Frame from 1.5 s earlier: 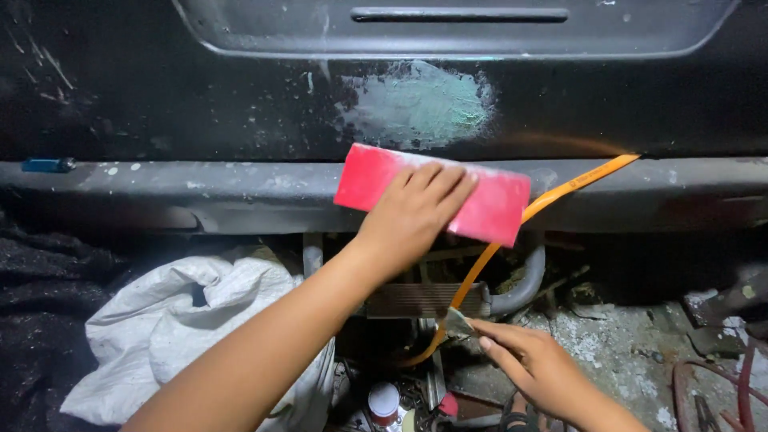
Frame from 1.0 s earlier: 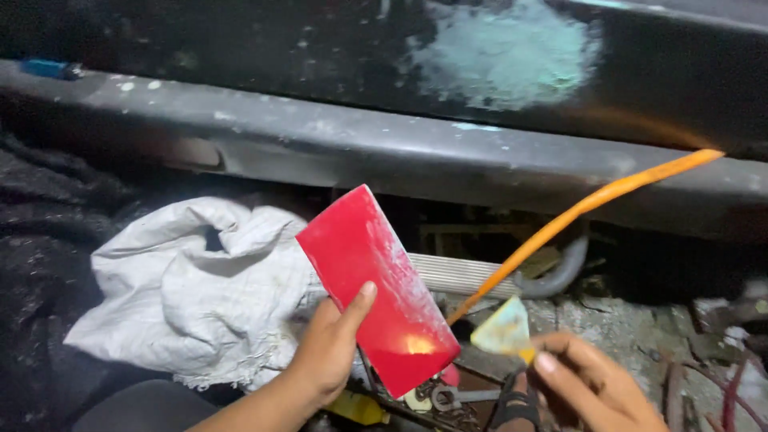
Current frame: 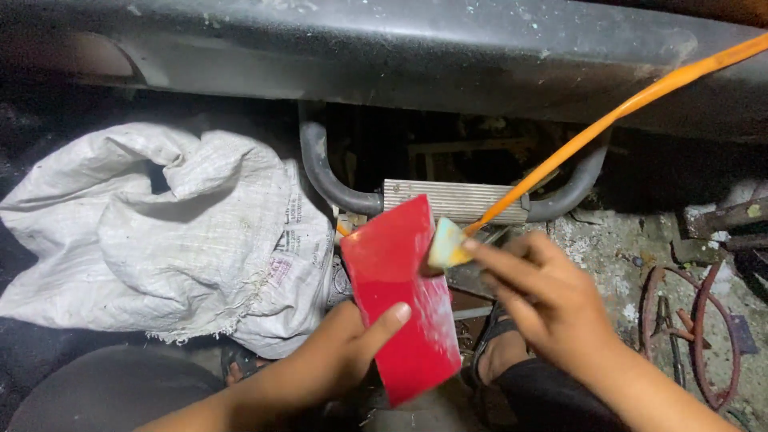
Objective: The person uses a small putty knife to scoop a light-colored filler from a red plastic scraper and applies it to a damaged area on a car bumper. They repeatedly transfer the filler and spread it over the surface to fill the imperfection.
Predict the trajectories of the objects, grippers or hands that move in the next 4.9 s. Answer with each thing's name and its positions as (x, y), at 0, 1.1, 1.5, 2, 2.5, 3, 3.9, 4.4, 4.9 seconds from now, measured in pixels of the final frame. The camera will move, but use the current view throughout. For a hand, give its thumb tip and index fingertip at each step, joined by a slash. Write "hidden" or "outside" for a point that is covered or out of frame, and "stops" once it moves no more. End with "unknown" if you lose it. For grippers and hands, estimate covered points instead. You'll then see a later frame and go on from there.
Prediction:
red plastic scraper: (401, 298) (414, 272) (385, 277) (406, 260) (400, 264) (314, 208) (372, 235) (391, 246) (383, 268)
small yellow-handled putty knife: (452, 247) (486, 240) (431, 276) (445, 273) (491, 229) (446, 286) (433, 265) (439, 274) (423, 272)
left hand: (405, 308)/(424, 318) (397, 307)/(414, 257) (391, 287)/(392, 323) (389, 305)/(404, 253) (386, 304)/(408, 250) (341, 257)/(350, 231) (384, 273)/(393, 274) (400, 293)/(407, 240) (391, 289)/(407, 293)
right hand: (490, 283)/(472, 245) (517, 267)/(495, 247) (467, 312)/(448, 277) (471, 290)/(451, 280) (526, 266)/(505, 241) (482, 300)/(461, 282) (470, 308)/(452, 267) (464, 290)/(443, 281) (461, 315)/(442, 277)

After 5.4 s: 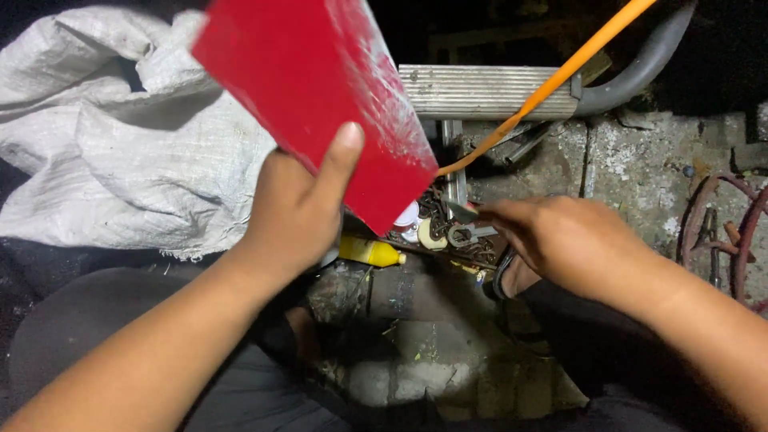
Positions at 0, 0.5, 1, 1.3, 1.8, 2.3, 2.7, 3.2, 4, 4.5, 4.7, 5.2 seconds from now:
red plastic scraper: (318, 94) (425, 154) (330, 107) (315, 100) (412, 185) (339, 180) (345, 181) (360, 171) (410, 135) (385, 140) (392, 154) (425, 219)
small yellow-handled putty knife: (466, 212) (524, 85) (452, 214) (481, 247) outside (490, 265) (522, 295) (518, 210) (492, 203) (517, 216) (500, 214) (470, 213)
left hand: (349, 134)/(360, 139) (407, 207)/(419, 168) (352, 135)/(363, 155) (344, 145)/(364, 152) (412, 211)/(407, 238) (305, 165)/(345, 163) (337, 166)/(340, 213) (374, 181)/(373, 210) (430, 146)/(432, 155) (403, 156)/(411, 159) (404, 159)/(411, 177) (434, 226)/(432, 246)
right hand: (493, 232)/(477, 207) (566, 136)/(539, 98) (491, 238)/(465, 209) (509, 259)/(494, 238) outside (535, 315)/(507, 266) (545, 331)/(540, 308) (536, 254)/(529, 233) (516, 219)/(505, 205) (536, 235)/(536, 218) (519, 243)/(520, 216) (489, 235)/(485, 208)

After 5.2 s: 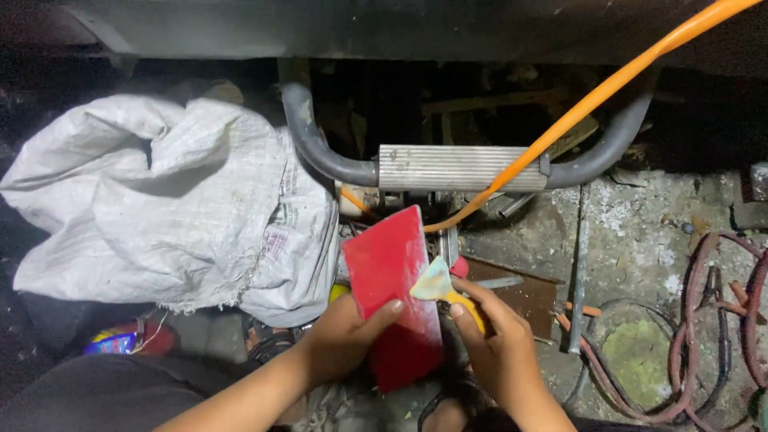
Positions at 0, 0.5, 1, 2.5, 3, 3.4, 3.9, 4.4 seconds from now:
red plastic scraper: (394, 295) (380, 293) (339, 243) (379, 297) (380, 300) (383, 304) (391, 315) (393, 317)
small yellow-handled putty knife: (440, 287) (423, 303) (457, 296) (448, 295) (444, 296) (446, 296) stops
left hand: (400, 303)/(400, 320) (382, 295)/(374, 325) (351, 265)/(358, 279) (383, 305)/(395, 305) (385, 312)/(395, 325) (390, 319)/(383, 341) (396, 329)/(388, 347) (398, 334)/(383, 354)
right hand: (457, 310)/(455, 282) (446, 326)/(440, 305) (470, 320)/(468, 304) (461, 317)/(457, 302) stops

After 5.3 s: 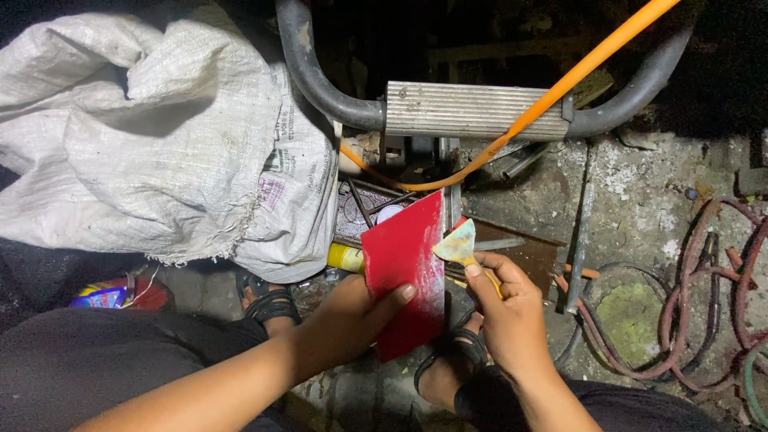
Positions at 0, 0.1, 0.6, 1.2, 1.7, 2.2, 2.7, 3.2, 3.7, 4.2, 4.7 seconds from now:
red plastic scraper: (406, 274) (406, 275) (408, 279) (382, 242) (352, 199) (381, 237) (418, 301) (346, 190) (353, 199) (395, 254) (415, 309)
small yellow-handled putty knife: (461, 247) (461, 247) (464, 246) (460, 251) (448, 259) (445, 260) (476, 241) (421, 260) (443, 255) (443, 257) (475, 235)
left hand: (409, 290)/(401, 302) (410, 292)/(400, 305) (410, 298)/(395, 314) (389, 251)/(399, 265) (364, 219)/(375, 225) (391, 253)/(397, 263) (421, 309)/(410, 327) (358, 212)/(368, 212) (371, 228)/(378, 236) (405, 268)/(390, 291) (418, 311)/(404, 326)
right hand: (472, 269)/(467, 257) (472, 268)/(467, 258) (475, 267)/(468, 258) (474, 274)/(471, 259) (462, 280)/(458, 268) (456, 279)/(451, 270) (485, 269)/(486, 252) (445, 295)/(429, 260) (460, 275)/(448, 263) (459, 276)/(452, 263) (485, 264)/(485, 240)

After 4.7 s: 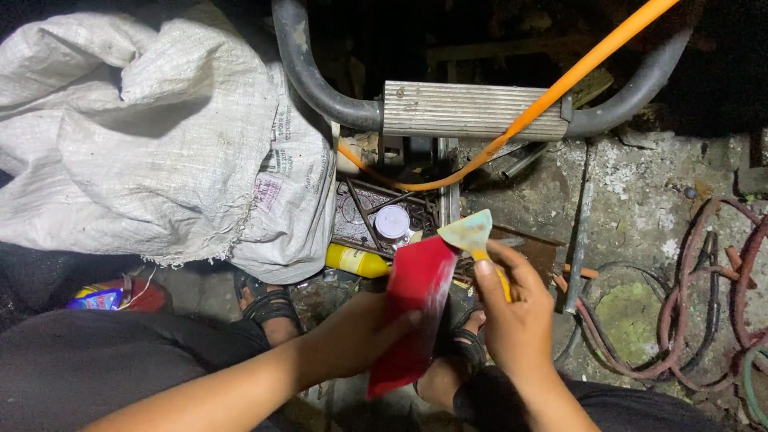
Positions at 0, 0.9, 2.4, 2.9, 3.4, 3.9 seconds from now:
red plastic scraper: (413, 312) (395, 230) (342, 184) (431, 268) (398, 272) (339, 180)
small yellow-handled putty knife: (474, 238) (430, 256) (430, 270) (458, 260) (475, 242) (435, 267)
left hand: (416, 314)/(403, 329) (386, 261)/(402, 224) (353, 212)/(359, 209) (382, 289)/(424, 244) (402, 278)/(379, 301) (345, 202)/(355, 197)
right hand: (483, 266)/(484, 243) (448, 281)/(439, 260) (456, 301)/(444, 273) (465, 281)/(456, 254) (479, 276)/(483, 237) (460, 307)/(447, 276)

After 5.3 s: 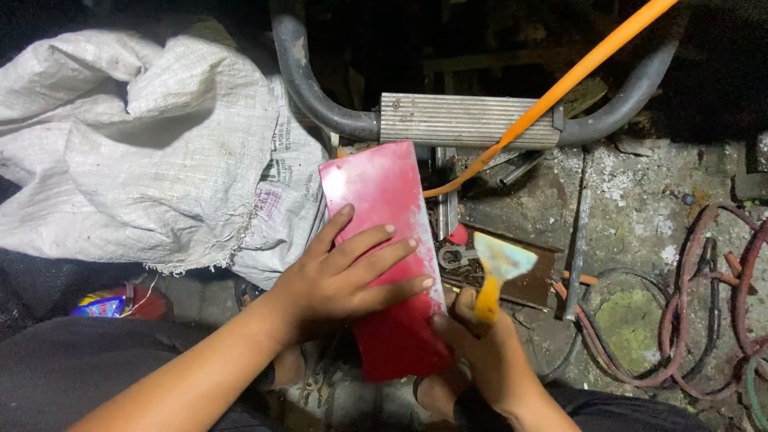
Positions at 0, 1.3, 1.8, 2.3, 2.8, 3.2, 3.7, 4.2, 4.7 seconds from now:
red plastic scraper: (384, 258) (345, 201) (352, 209) (359, 224) (364, 231) (368, 235) (399, 286) (359, 209) (380, 243)
small yellow-handled putty knife: (498, 269) (459, 258) (437, 258) (434, 261) (431, 262) (430, 262) (425, 257) (454, 259) (437, 266)
left hand: (413, 280)/(429, 279) (352, 212)/(360, 213) (363, 226)/(377, 227) (372, 236)/(383, 240) (376, 244)/(384, 250) (379, 250)/(386, 259) (409, 292)/(402, 305) (371, 227)/(379, 223) (391, 262)/(391, 271)
right hand: (437, 319)/(467, 329) (473, 285)/(457, 263) (451, 293)/(448, 258) (449, 291)/(445, 261) (445, 291)/(442, 261) (444, 290)/(440, 262) (441, 291)/(437, 258) (475, 287)/(457, 269) (457, 283)/(444, 277)

